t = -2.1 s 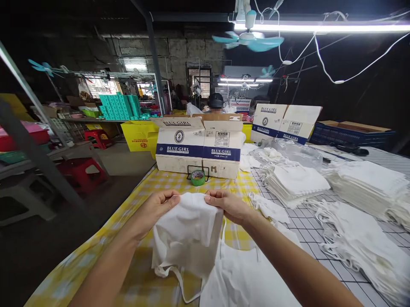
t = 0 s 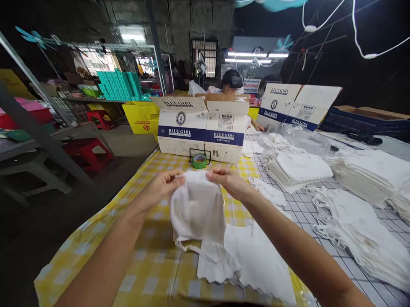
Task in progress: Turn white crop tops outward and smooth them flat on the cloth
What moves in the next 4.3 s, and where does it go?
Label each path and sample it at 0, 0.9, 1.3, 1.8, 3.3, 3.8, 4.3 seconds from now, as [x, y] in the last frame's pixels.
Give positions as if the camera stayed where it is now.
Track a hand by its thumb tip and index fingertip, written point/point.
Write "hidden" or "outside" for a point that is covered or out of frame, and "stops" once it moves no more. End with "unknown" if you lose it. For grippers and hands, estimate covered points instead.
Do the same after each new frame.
white crop top: [197, 209] [176, 207] stops
white crop top: [247, 263] [243, 249] [246, 247] [245, 245] [243, 245] [241, 242] [246, 245]
left hand: [185, 179]/[185, 183] [219, 279]/[218, 256] [216, 238]/[220, 238] [218, 235]/[223, 229] [215, 226]/[217, 217] [219, 228]/[219, 218] [216, 237]/[215, 231]
right hand: [208, 175]/[209, 181] [237, 271]/[229, 262] [234, 220]/[236, 228] [237, 214]/[239, 221] [291, 260]/[290, 251] [295, 251]/[292, 256] [300, 249]/[296, 249]

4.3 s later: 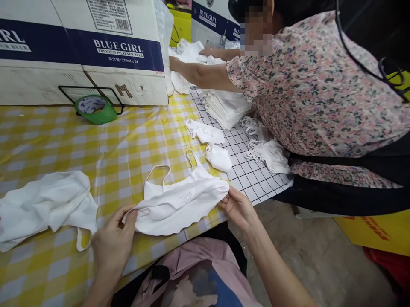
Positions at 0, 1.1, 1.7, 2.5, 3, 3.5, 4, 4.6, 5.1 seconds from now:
white crop top: [181, 203] [160, 212] [166, 211] [158, 178] [168, 205] [169, 216] [170, 216] [172, 217] [174, 214]
left hand: [139, 216]/[136, 209] [106, 209]/[110, 195] [110, 215]/[108, 201] [78, 188]/[84, 170] [99, 256]/[117, 231] [114, 265]/[115, 251] [124, 230]/[124, 227] [145, 194]/[141, 199] [137, 194]/[140, 194]
right hand: [229, 187]/[226, 188] [214, 193]/[212, 198] [215, 193]/[211, 194] [219, 158]/[216, 157] [224, 201]/[218, 198] [233, 207]/[226, 207] [223, 195]/[217, 194] [198, 185]/[195, 183] [208, 183]/[205, 180]

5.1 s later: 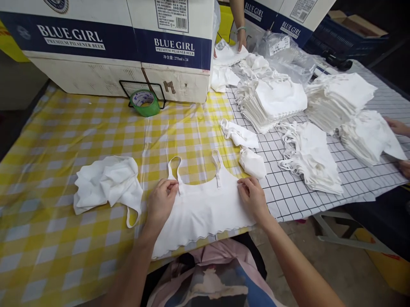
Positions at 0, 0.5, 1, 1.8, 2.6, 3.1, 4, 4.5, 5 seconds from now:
white crop top: [204, 209] [202, 210] [201, 210] [195, 211] [198, 215] [203, 212] [203, 198] [202, 208] [193, 178]
left hand: [177, 185]/[178, 184] [166, 203]/[162, 195] [161, 217]/[155, 226] [157, 210]/[151, 203] [142, 230]/[137, 233] [150, 235]/[146, 245] [157, 210]/[166, 205] [103, 197]/[112, 186] unknown
right hand: [242, 186]/[238, 183] [249, 191]/[245, 186] [224, 217]/[216, 209] [234, 203]/[228, 196] [184, 174]/[178, 166] [194, 232]/[188, 227] [221, 220]/[214, 215] [282, 199]/[275, 199] [234, 160]/[231, 155]

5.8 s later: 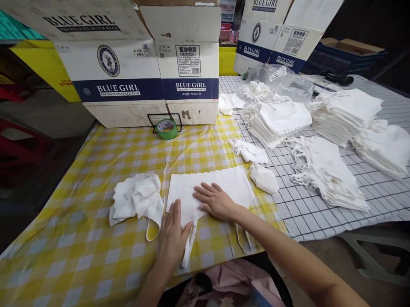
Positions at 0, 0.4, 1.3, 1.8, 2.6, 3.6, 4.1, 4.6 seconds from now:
white crop top: [210, 190] [207, 193] [204, 197] [207, 198] [215, 196] [219, 198] [219, 199] [224, 196]
left hand: [189, 220]/[180, 201] [183, 228]/[168, 205] [177, 209]/[175, 193] [191, 175]/[191, 182] [200, 179]/[197, 186] [200, 179]/[200, 184] [200, 179]/[200, 184] [218, 179]/[219, 178]
right hand: [202, 204]/[193, 191] [209, 178]/[205, 171] [198, 175]/[200, 177] [203, 182]/[201, 183] [210, 192]/[205, 191] [207, 190]/[204, 190] [210, 193]/[206, 190] [226, 177]/[220, 180]

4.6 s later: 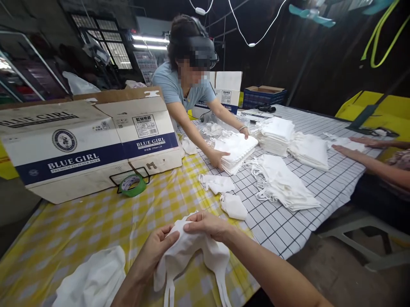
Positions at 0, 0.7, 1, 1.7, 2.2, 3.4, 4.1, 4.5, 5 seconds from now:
white crop top: [190, 249] [203, 241] [207, 240] [196, 235] [191, 206] [183, 234] stops
left hand: [180, 232]/[185, 229] [198, 226]/[200, 230] [202, 227]/[206, 228] [162, 227]/[160, 229] [137, 216]/[134, 209] [143, 263]/[142, 248] outside outside outside
right hand: [187, 228]/[185, 231] [204, 214]/[205, 220] [209, 216]/[209, 221] [235, 218]/[238, 218] [243, 173]/[238, 175] [224, 203]/[220, 201] [223, 264]/[226, 264] [230, 254]/[230, 255] [235, 258]/[234, 259]

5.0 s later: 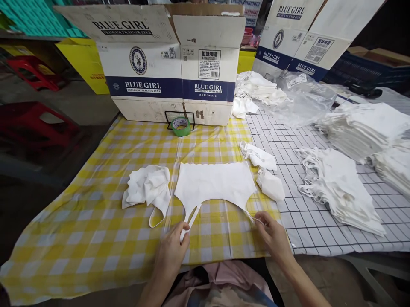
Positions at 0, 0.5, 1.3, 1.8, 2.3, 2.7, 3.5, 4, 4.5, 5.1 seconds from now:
white crop top: [215, 182] [215, 185] [211, 174] [217, 199] [214, 199] [213, 200] [221, 198] [225, 202] [231, 202] [221, 206]
left hand: [185, 232]/[187, 230] [176, 206]/[176, 201] [181, 164]/[178, 166] [182, 226]/[182, 226] [230, 220]/[233, 211] [248, 211]/[249, 208] [258, 192]/[254, 191] [251, 188]/[248, 194] [213, 210]/[218, 198] [202, 234]/[196, 221]
right hand: [257, 221]/[256, 221] [259, 213]/[257, 210] [246, 160]/[245, 161] [265, 214]/[262, 213] [255, 215]/[253, 210] [262, 212]/[258, 214] [269, 195]/[263, 195] [270, 196]/[265, 200] [276, 213]/[271, 216] [222, 216]/[214, 218]

